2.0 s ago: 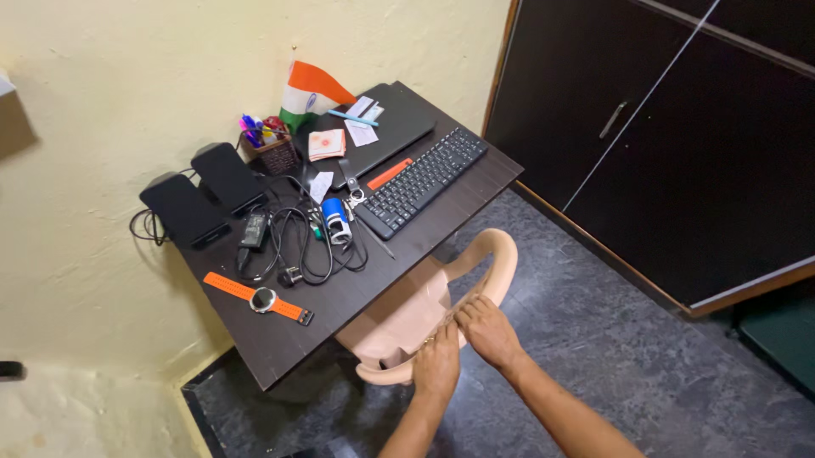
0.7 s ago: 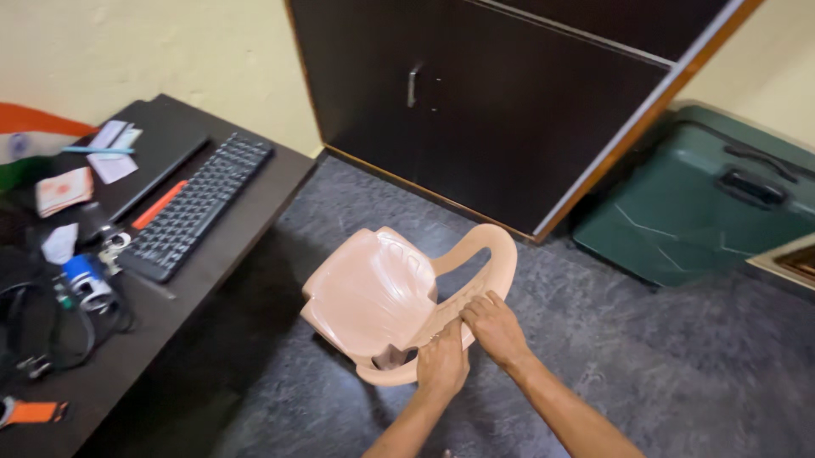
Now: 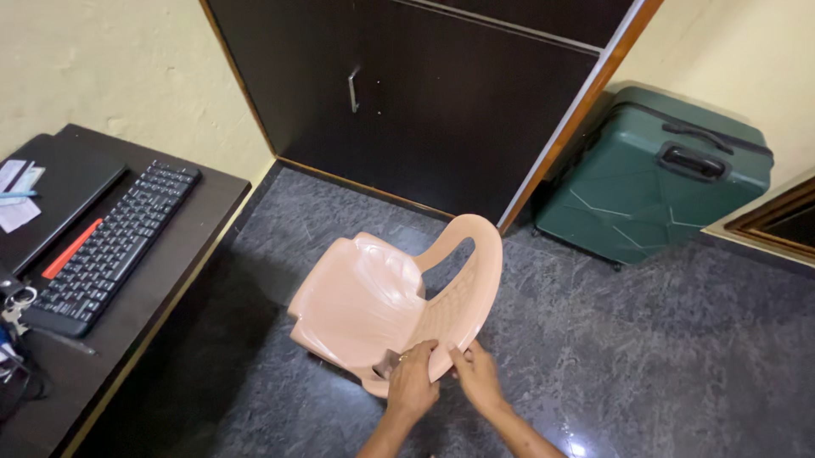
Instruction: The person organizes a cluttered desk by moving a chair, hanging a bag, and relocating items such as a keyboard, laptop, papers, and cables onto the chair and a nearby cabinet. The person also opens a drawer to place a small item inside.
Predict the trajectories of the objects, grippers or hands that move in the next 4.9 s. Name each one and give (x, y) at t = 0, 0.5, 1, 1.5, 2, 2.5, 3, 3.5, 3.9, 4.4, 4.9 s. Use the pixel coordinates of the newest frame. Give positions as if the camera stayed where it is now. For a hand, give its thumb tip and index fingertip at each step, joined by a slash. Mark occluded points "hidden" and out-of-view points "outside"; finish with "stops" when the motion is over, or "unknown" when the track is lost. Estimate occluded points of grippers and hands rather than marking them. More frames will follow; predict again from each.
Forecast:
peach plastic chair: (397, 303) (408, 289) (421, 275) (423, 276) (425, 279) (436, 290) stops
left hand: (431, 374)/(433, 339) (463, 363)/(465, 330) (476, 338)/(480, 305) (481, 333)/(482, 302) (486, 325)/(492, 312) (435, 331)/(435, 325) (219, 453)/(227, 436) outside outside outside outside
right hand: (451, 347)/(452, 339) (492, 294)/(493, 294) (487, 304)/(496, 302) (490, 301)/(501, 292) (501, 296)/(535, 274) (451, 331)/(456, 305) (232, 451)/(223, 428) outside outside outside outside

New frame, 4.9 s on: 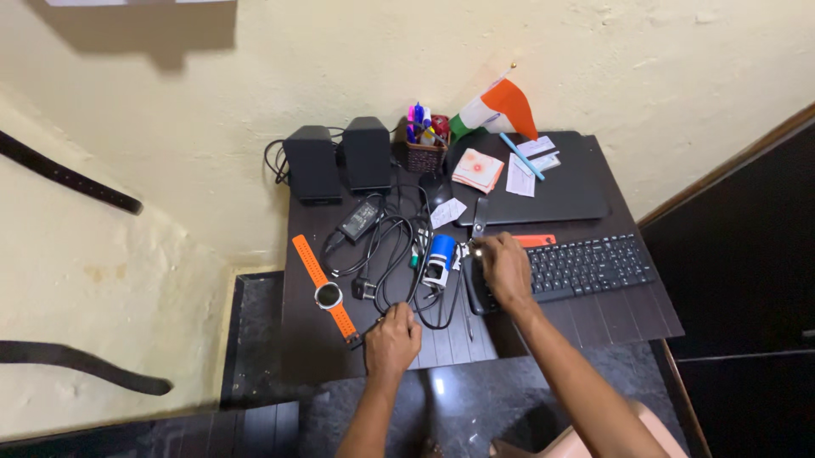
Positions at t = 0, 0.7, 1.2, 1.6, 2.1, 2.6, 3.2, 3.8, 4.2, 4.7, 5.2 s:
bunch of keys with dark strap: (474, 242) (473, 241) (498, 250) (463, 277) (348, 311) (70, 316) hidden hidden hidden hidden hidden
left hand: (412, 319)/(407, 316) (410, 321)/(405, 318) (410, 323)/(404, 320) (404, 331)/(399, 325) (340, 340)/(346, 329) outside unknown
right hand: (484, 252)/(478, 244) (477, 245)/(479, 242) (502, 233)/(507, 247) (483, 247)/(458, 234) (353, 293)/(345, 284) (67, 291)/(72, 259) unknown

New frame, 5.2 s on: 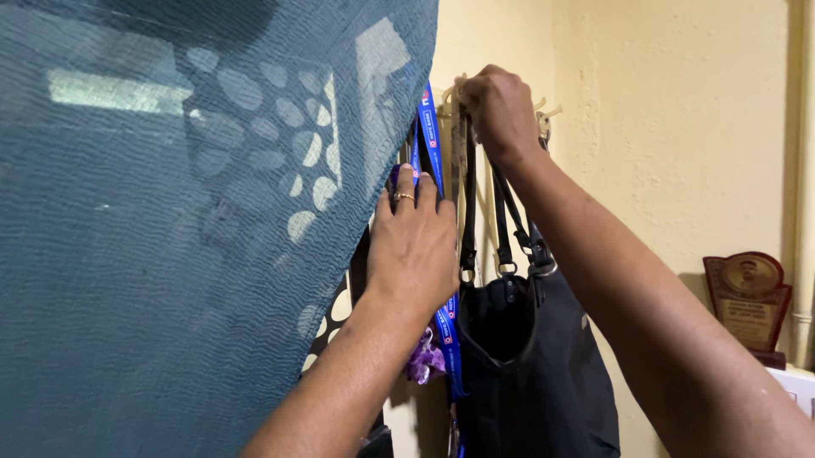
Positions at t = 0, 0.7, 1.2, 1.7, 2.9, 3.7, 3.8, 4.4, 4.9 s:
bunch of keys with dark strap: (461, 102) (478, 129) hidden hidden hidden hidden hidden hidden hidden
left hand: (441, 258)/(433, 209) (542, 284)/(536, 262) outside outside outside outside outside outside outside
right hand: (460, 82)/(463, 101) (558, 236)/(552, 224) outside outside outside outside outside outside unknown

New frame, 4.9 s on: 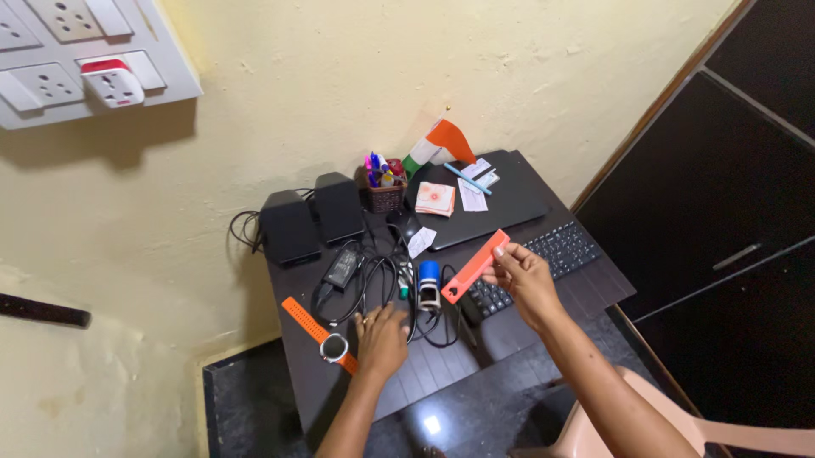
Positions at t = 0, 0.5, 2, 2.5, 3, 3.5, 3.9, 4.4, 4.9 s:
orange comb: (475, 267) (405, 343) outside outside outside outside outside outside outside
left hand: (406, 330)/(404, 313) (398, 363)/(403, 351) outside outside outside outside outside stops
right hand: (499, 249)/(491, 253) (424, 331)/(423, 343) outside outside outside outside outside outside outside

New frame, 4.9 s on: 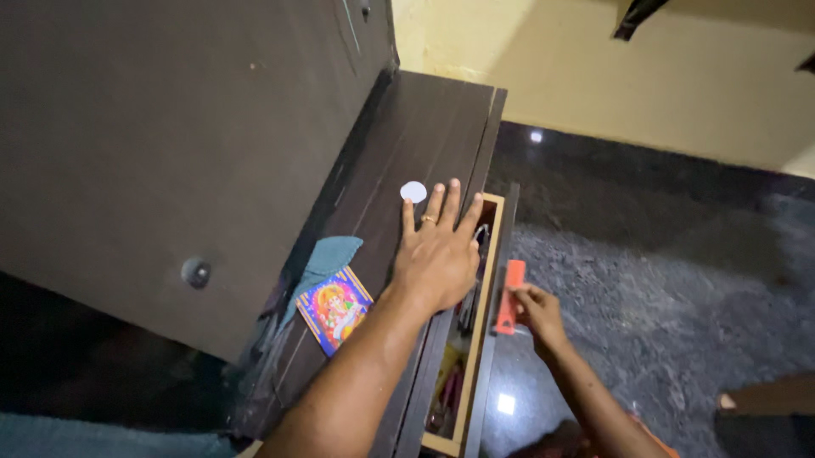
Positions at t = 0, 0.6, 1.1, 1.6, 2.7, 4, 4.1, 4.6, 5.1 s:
dark wooden drawer: (474, 324) (474, 324) (467, 326) (448, 320) (436, 266) hidden hidden hidden hidden
left hand: (473, 246)/(474, 195) (477, 238)/(475, 188) (481, 246)/(477, 196) (480, 241)/(480, 193) (456, 199)/(461, 189) unknown
right hand: (517, 292)/(509, 291) (517, 299)/(519, 285) (509, 302)/(482, 302) (488, 278)/(465, 280) (489, 190)/(480, 178) unknown

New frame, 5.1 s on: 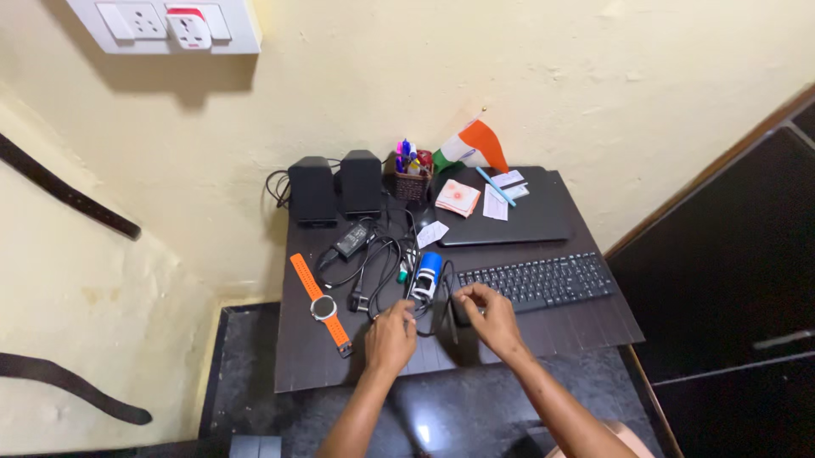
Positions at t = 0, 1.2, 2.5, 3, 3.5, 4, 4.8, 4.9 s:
small white tube with green cap: (404, 268) (381, 253) (412, 256) (456, 273) (438, 269) (425, 274) (413, 254) (411, 247)
blue and white stamp: (427, 276) (426, 268) (468, 245) (497, 259) (474, 277) (459, 259) (480, 253) (477, 253)
left hand: (411, 321)/(409, 304) (384, 253)/(381, 247) (435, 253)/(427, 244) (463, 279)/(471, 252) (448, 268)/(457, 267) (453, 289)/(427, 282) (433, 250)/(431, 256) (431, 241)/(429, 247)
right hand: (464, 298)/(460, 295) (423, 293)/(427, 255) (454, 274)/(458, 228) (471, 275)/(500, 238) (477, 266)/(488, 253) (450, 263)/(473, 240) (469, 249)/(501, 231) (466, 252)/(495, 229)

